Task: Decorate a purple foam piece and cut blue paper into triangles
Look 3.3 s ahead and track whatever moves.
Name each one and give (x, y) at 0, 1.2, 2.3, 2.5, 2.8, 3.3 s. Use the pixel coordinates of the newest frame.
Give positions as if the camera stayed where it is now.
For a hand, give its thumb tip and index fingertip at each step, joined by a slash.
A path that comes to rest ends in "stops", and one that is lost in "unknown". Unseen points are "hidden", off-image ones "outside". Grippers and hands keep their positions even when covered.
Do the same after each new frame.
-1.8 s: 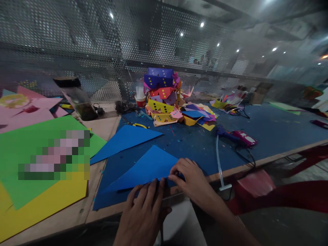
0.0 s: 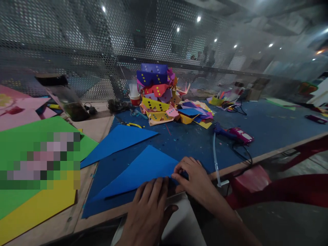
left hand: (175, 201)/(168, 180) (180, 199)/(175, 176) (187, 198)/(180, 175) stops
right hand: (174, 174)/(176, 175) (181, 171)/(182, 173) (186, 170)/(187, 172) (187, 169)/(188, 170) stops

